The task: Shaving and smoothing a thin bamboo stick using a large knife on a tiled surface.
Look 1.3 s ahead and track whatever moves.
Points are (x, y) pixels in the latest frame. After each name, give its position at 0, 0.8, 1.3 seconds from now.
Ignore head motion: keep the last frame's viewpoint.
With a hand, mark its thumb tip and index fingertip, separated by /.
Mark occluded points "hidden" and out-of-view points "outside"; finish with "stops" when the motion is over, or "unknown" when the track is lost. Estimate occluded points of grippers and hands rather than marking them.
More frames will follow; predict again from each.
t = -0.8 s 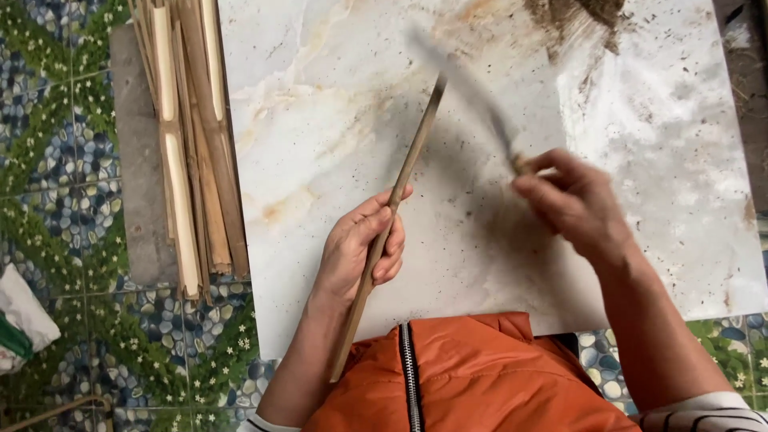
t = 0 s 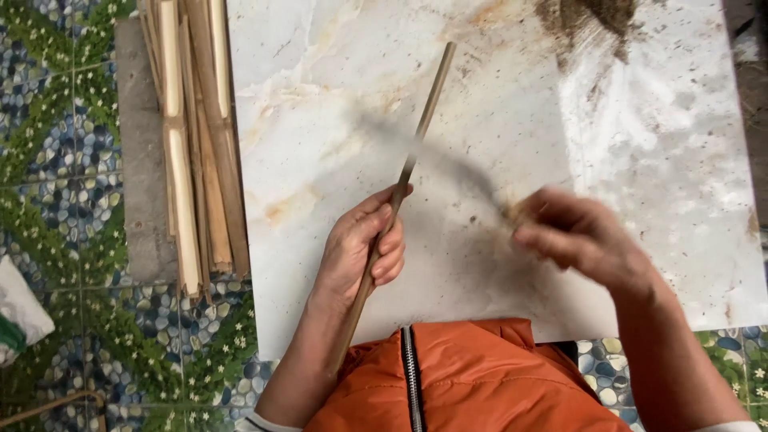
thin bamboo stick: (391, 210) (390, 238) (369, 280)
large knife with wooden handle: (456, 174) (489, 122) (482, 146)
left hand: (389, 208)/(414, 191) (393, 219)/(408, 226) (394, 240)/(412, 231)
right hand: (520, 238)/(518, 240) (532, 191)/(533, 186) (530, 206)/(521, 207)

